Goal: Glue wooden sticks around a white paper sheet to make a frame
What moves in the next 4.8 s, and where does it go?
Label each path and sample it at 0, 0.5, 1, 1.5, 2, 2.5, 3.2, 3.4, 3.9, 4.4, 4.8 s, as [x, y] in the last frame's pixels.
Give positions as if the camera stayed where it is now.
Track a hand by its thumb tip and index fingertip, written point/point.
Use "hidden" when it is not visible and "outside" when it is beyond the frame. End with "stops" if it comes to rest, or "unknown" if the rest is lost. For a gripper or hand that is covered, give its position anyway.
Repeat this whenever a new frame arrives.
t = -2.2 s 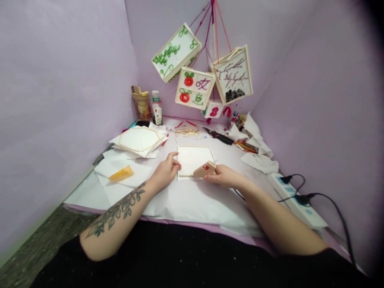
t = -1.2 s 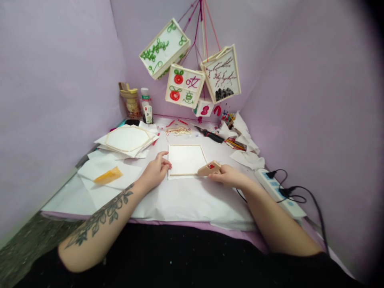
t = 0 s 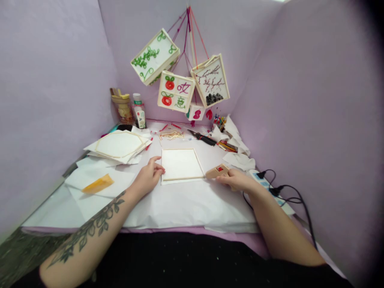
tan hot glue gun: [218, 172] [220, 172] [217, 171] [205, 176] [211, 176] [222, 174] [223, 171] [210, 173] [193, 177] [195, 177] [200, 177]
right hand: [216, 178]/[218, 181] [218, 179]/[220, 180] [215, 180]/[213, 178] [204, 184]/[203, 183] [209, 183]/[209, 183] [219, 182]/[217, 179] [218, 178]/[216, 174] [205, 182]/[205, 182] [191, 185]/[188, 182] [193, 185]/[191, 182] [198, 185]/[196, 182]

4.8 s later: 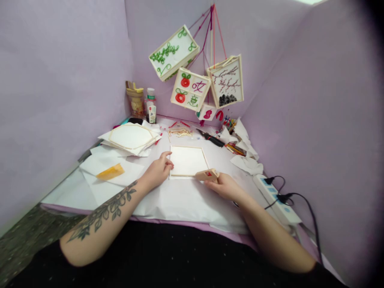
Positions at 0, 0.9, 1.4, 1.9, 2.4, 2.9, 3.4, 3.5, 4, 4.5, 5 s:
tan hot glue gun: [208, 175] [216, 175] [230, 172] [200, 173] [187, 174] [189, 175] [198, 174] [199, 173] [203, 175] [234, 161] [225, 150]
right hand: [206, 182]/[203, 180] [214, 182]/[213, 181] [227, 179]/[225, 176] [199, 181]/[197, 179] [186, 181]/[183, 178] [188, 182]/[186, 180] [196, 181]/[194, 179] [197, 181]/[195, 177] [201, 181]/[199, 179] [230, 164]/[227, 163] [224, 150]/[225, 152]

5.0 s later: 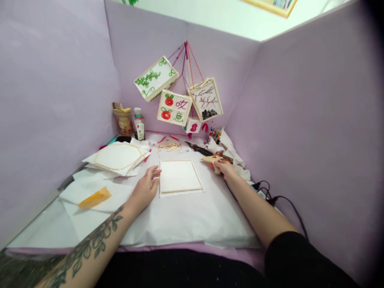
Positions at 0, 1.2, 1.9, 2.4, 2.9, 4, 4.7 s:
left hand: [158, 178]/[158, 167] [182, 208]/[184, 196] [149, 281]/[167, 265] [84, 235]/[92, 229] [94, 225]/[93, 221] [157, 194]/[161, 185] [158, 194]/[163, 183]
right hand: [213, 161]/[214, 163] [250, 154]/[246, 153] [210, 180]/[206, 182] [206, 183]/[202, 185] [209, 184]/[205, 185] [204, 183]/[201, 185] [204, 186]/[203, 188]

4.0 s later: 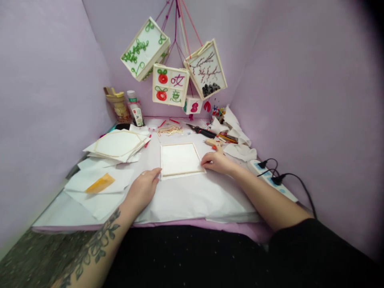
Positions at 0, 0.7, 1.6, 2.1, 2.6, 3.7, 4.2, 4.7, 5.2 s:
left hand: [157, 179]/[161, 170] [157, 179]/[163, 168] [159, 179]/[164, 168] [157, 177]/[162, 167] [158, 183]/[160, 184] [163, 176]/[163, 178] [162, 176]/[163, 175] [165, 178]/[166, 173] [164, 180]/[166, 175]
right hand: [204, 165]/[202, 167] [205, 168]/[203, 170] [205, 168]/[203, 169] [205, 167]/[203, 169] [194, 179]/[195, 182] [176, 181]/[175, 176] [168, 174]/[166, 171] [172, 173]/[168, 166] [171, 173]/[170, 174]

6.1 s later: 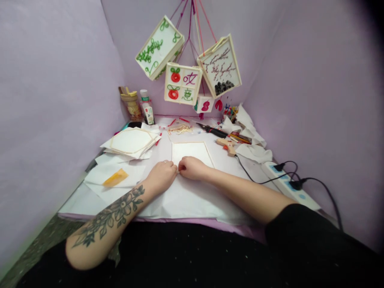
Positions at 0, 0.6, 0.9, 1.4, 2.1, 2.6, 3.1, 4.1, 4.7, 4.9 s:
left hand: [177, 173]/[174, 174] [174, 170]/[176, 171] [181, 172]/[182, 167] [187, 171]/[186, 172] [184, 169]/[187, 172] [190, 168]/[194, 168] [199, 171]/[198, 172] [199, 170]/[199, 173] stops
right hand: [183, 171]/[180, 172] [190, 164]/[183, 164] [199, 174]/[196, 169] [193, 175]/[194, 171] [198, 168]/[195, 171] [216, 164]/[210, 166] [217, 172]/[207, 169] [212, 176]/[209, 169] [206, 169]/[204, 172] [206, 168]/[204, 171]

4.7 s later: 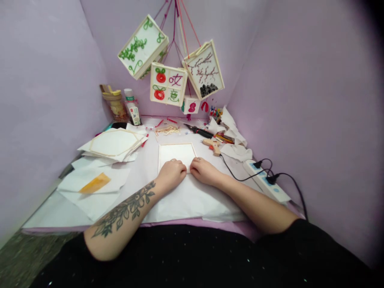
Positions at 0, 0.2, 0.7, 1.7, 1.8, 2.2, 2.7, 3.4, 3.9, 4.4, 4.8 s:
left hand: [184, 171]/[186, 174] [183, 170]/[185, 173] [191, 174]/[193, 171] [194, 169]/[195, 172] [194, 169]/[195, 172] [193, 169]/[194, 172] [193, 170]/[194, 171] [194, 171]/[194, 171] [193, 170]/[194, 171] [194, 172]/[194, 172] [169, 158]/[170, 159]
right hand: [192, 169]/[191, 172] [192, 169]/[191, 172] [205, 168]/[200, 169] [200, 171]/[200, 173] [201, 170]/[200, 173] [201, 169]/[199, 163] [200, 165]/[197, 161] [203, 171]/[201, 171] stops

